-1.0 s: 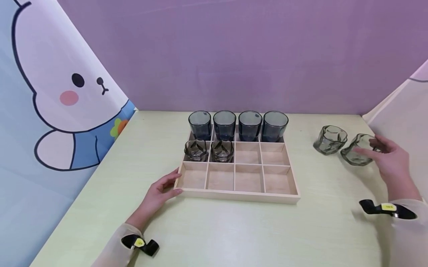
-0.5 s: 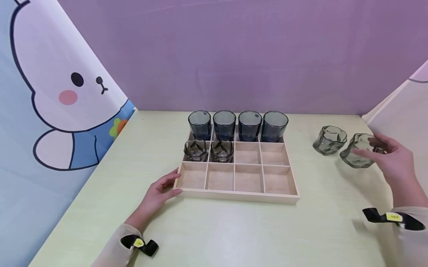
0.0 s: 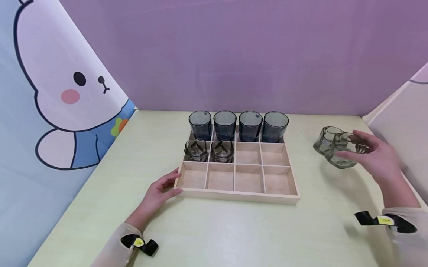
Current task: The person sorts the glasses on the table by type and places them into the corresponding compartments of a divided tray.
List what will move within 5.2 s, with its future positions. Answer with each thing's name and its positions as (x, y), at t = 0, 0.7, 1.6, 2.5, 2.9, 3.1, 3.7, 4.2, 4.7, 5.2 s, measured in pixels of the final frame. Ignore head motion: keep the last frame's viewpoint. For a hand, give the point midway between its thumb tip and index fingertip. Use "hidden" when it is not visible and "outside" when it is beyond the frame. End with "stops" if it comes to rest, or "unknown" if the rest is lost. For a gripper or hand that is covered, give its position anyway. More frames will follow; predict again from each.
short faceted gray glass: (343, 151) (312, 147) (272, 148) (250, 148) (249, 150) stops
right hand: (343, 140) (311, 140) (267, 144) (245, 145) (245, 149) (245, 151) (245, 151) (246, 150) (259, 144) (274, 140)

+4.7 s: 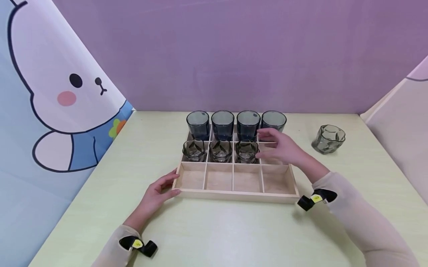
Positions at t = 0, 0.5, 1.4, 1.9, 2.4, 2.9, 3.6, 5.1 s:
short faceted gray glass: (328, 139) (328, 139) (328, 139) (328, 139) (328, 139) (328, 139) (325, 142) (300, 145)
right hand: (256, 143) (271, 139) (309, 126) (330, 122) (334, 128) (331, 133) (327, 137) (304, 141)

